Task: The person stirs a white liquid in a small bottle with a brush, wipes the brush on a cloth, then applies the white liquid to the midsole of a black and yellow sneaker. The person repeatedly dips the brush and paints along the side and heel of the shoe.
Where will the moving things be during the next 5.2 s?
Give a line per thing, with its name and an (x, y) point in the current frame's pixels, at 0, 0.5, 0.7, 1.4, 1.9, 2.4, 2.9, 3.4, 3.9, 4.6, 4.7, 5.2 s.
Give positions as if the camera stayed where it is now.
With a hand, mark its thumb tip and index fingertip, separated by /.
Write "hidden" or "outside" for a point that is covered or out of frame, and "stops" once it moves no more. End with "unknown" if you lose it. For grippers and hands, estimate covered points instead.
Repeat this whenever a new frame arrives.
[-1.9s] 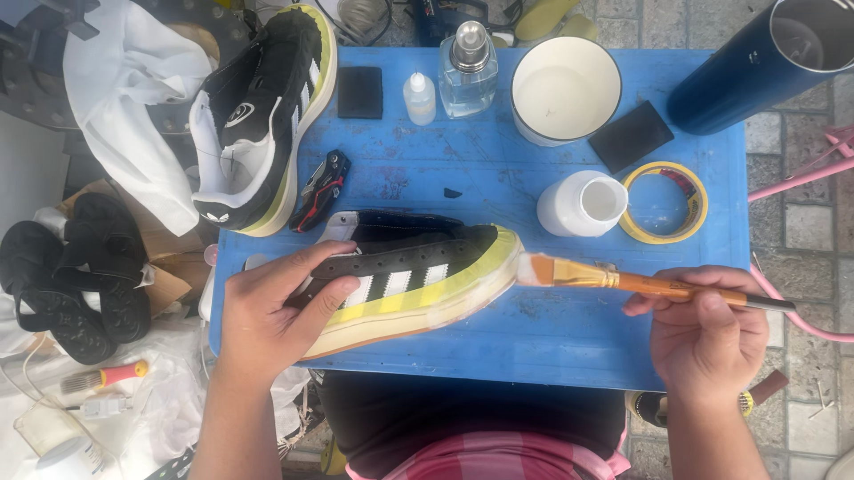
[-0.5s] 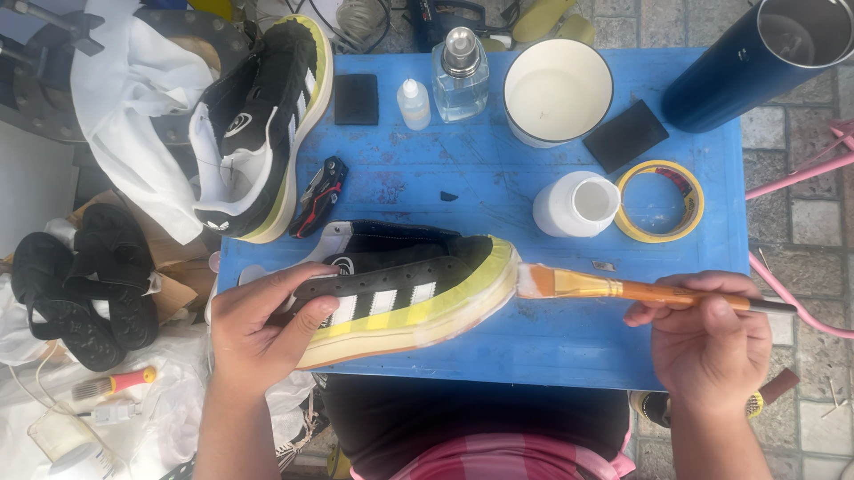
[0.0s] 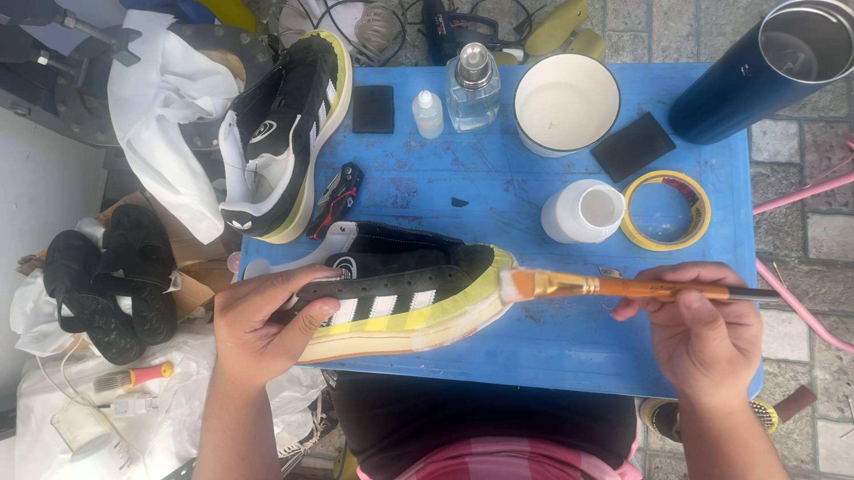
black sneaker with white stripes and yellow tape: (387, 296) (383, 291) (379, 291) (380, 287) (387, 274) (394, 275) (435, 281) (441, 264) (436, 277) stops
orange-handled paintbrush: (638, 288) (674, 284) (740, 268) (667, 218) (651, 196) (737, 205) (719, 225) (685, 260) (611, 351) (638, 368) (647, 349) (620, 355)
left hand: (337, 302)/(326, 269) (329, 301)/(316, 268) (327, 302)/(312, 271) (324, 299)/(305, 271) (332, 299)/(324, 264) (368, 331)/(358, 285) (428, 332)/(414, 291) (438, 321)/(419, 278) (443, 354)/(415, 310) (452, 359)/(428, 310) (451, 363)/(427, 310) (443, 354)/(419, 306)
right hand: (693, 296)/(669, 284) (734, 299)/(711, 293) (842, 315)/(795, 294) (653, 218)/(682, 207) (635, 182)/(652, 191) (834, 210)/(782, 223) (804, 222)/(751, 250) (778, 273)/(726, 298) (623, 381)/(621, 340) (664, 362)/(661, 377) (677, 344)/(679, 345) (652, 382)/(658, 340)

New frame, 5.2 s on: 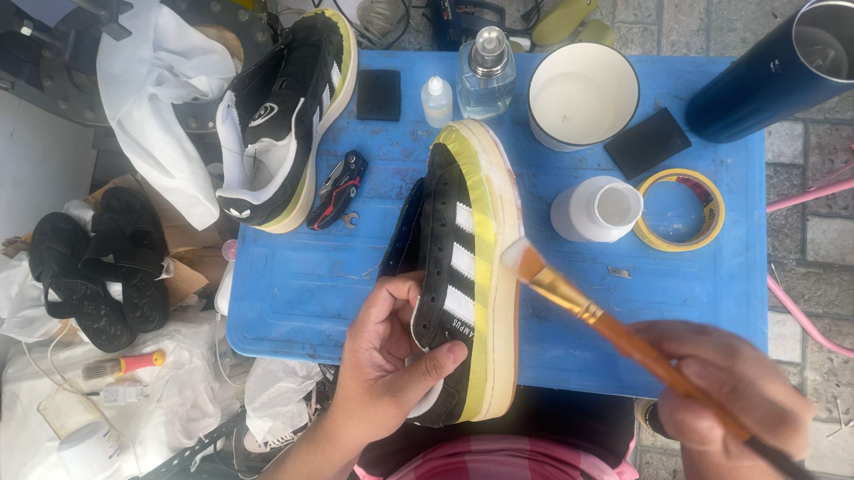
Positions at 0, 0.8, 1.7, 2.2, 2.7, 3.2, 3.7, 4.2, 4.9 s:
black sneaker with white stripes and yellow tape: (460, 269) (448, 254) (441, 248) (445, 248) (438, 244) (438, 242) (436, 240) (443, 237) (459, 243)
orange-handled paintbrush: (647, 357) (678, 343) (633, 378) (613, 356) (748, 283) (738, 229) (683, 213) (746, 213) (743, 218)
left hand: (459, 350)/(436, 300) (451, 330)/(422, 292) (444, 314)/(415, 281) (444, 312)/(418, 276) (440, 298)/(413, 263) (437, 299)/(410, 264) (435, 296)/(409, 261) (445, 293)/(418, 257) (441, 278)/(423, 246)
right hand: (683, 387)/(687, 343) (746, 367)/(728, 357) (683, 424)/(691, 363) (642, 400)/(651, 344) outside/(789, 310) (738, 219)/(758, 232) (668, 203)/(694, 215) (772, 195)/(766, 217) (835, 213)/(785, 235)

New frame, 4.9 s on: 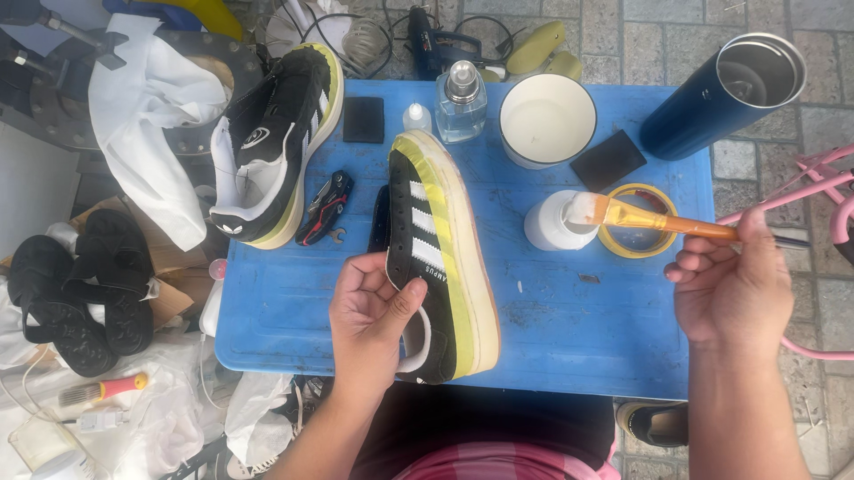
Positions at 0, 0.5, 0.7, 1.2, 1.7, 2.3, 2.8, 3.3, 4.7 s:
black sneaker with white stripes and yellow tape: (435, 253) (431, 247) (430, 248) (431, 250) (433, 250) (434, 248) (436, 247) (434, 248) (422, 237)
orange-handled paintbrush: (687, 227) (635, 281) (618, 299) (616, 342) (609, 328) (629, 333) (624, 328) (614, 352) (648, 378)
right hand: (761, 220)/(723, 240) (711, 279)/(669, 287) (681, 301)/(650, 313) (656, 365)/(654, 335) (641, 334)/(643, 314) (652, 337)/(647, 318) (657, 343)/(657, 318) (636, 360)/(640, 337) (677, 395)/(679, 364)

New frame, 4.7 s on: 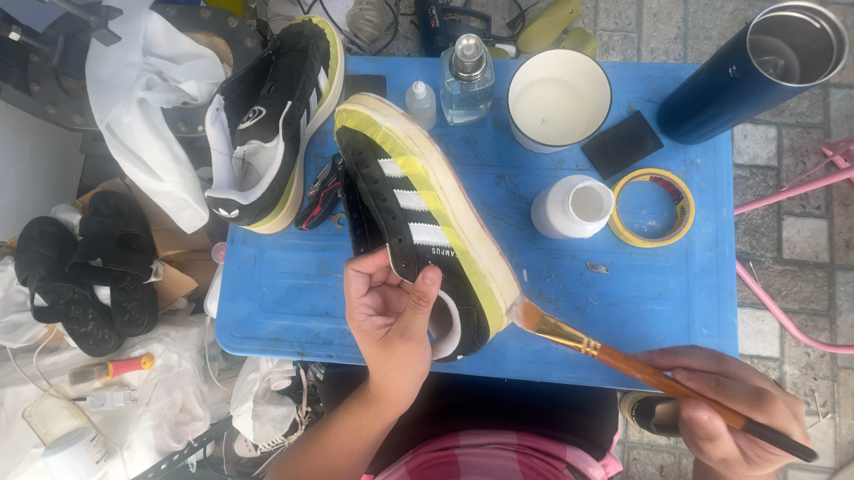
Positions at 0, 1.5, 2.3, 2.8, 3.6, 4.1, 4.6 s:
black sneaker with white stripes and yellow tape: (422, 224) (435, 280) (441, 257) (439, 267) (435, 262) (432, 242) (430, 224)
orange-handled paintbrush: (657, 379) (634, 200) (636, 180) (690, 202) (696, 214) (715, 261) (739, 357)
left hand: (430, 274)/(402, 254) (442, 345)/(438, 320) (456, 337)/(436, 334) (432, 310)/(433, 294) (486, 369)/(436, 268) (498, 352)/(439, 249) (505, 343)/(450, 235)
right hand: (688, 398)/(691, 365) (609, 202)/(640, 196) (630, 173)/(644, 181) (711, 187)/(706, 201) (766, 201)/(732, 219) (813, 260)/(762, 280) (818, 382)/(793, 337)

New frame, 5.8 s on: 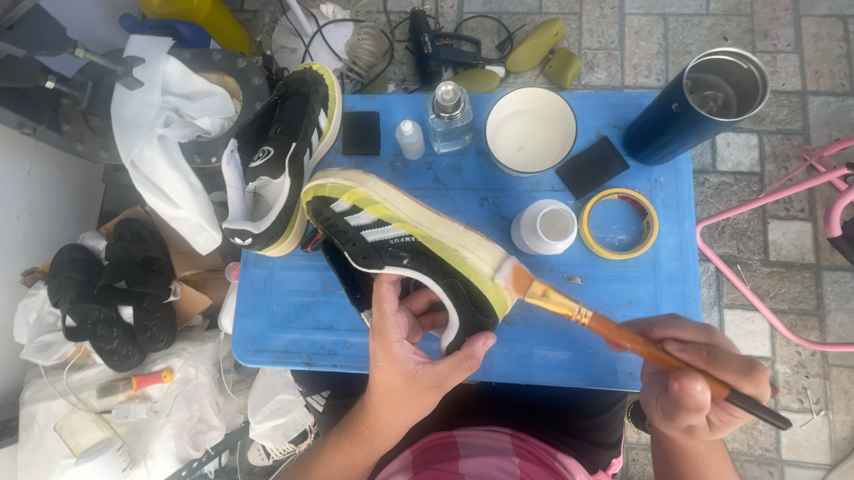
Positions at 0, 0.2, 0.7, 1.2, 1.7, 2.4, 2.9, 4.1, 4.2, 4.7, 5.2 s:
black sneaker with white stripes and yellow tape: (404, 251) (401, 251) (406, 261) (408, 281) (403, 286) (385, 300) (383, 301) (365, 301) (363, 302) (355, 303) (365, 297)
orange-handled paintbrush: (640, 345) (661, 352) (666, 343) (659, 323) (654, 318) (683, 266) (668, 242) (623, 219) (641, 223) (686, 229) (662, 245)
left hand: (485, 342)/(420, 253) (484, 339)/(419, 256) (495, 352)/(425, 265) (511, 376)/(432, 284) (507, 386)/(431, 305) (496, 388)/(424, 325) (486, 397)/(428, 336) (481, 384)/(412, 325) (479, 384)/(407, 321) (472, 378)/(380, 303) (472, 369)/(380, 278)
right hand: (689, 381)/(697, 345) (722, 386)/(716, 352) (729, 371)/(722, 350) (720, 355)/(710, 324) (716, 348)/(699, 316) (705, 264)/(715, 261) (671, 227)/(684, 238) (621, 200)/(625, 222) (647, 201)/(648, 226) (761, 225)/(723, 253) (724, 243)/(693, 265)

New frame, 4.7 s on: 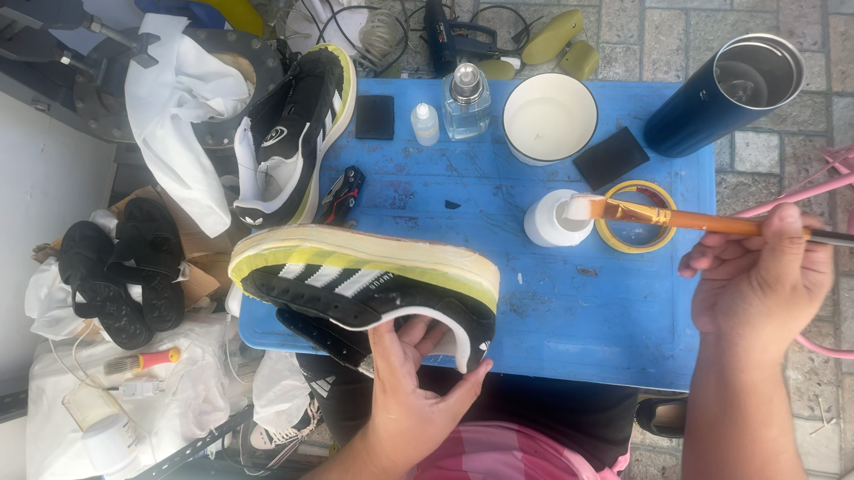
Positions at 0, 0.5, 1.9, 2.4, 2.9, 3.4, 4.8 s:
black sneaker with white stripes and yellow tape: (367, 288) (377, 282) (380, 278) (369, 276) (350, 282) (358, 298) (369, 288)
orange-handled paintbrush: (707, 223) (681, 238) (620, 300) (588, 318) (566, 319) (718, 261) (605, 210)
left hand: (484, 368)/(393, 288) (484, 358)/(392, 263) (483, 348)/(394, 251) (469, 334)/(379, 248) (438, 316)/(371, 253) (438, 311)/(350, 256) (445, 298)/(421, 285)
right hand: (788, 219)/(747, 248) (748, 237)/(713, 259) (678, 313)/(657, 303) (643, 336)/(626, 317) (616, 337)/(605, 325) (808, 299)/(747, 293) (587, 201)/(608, 205)

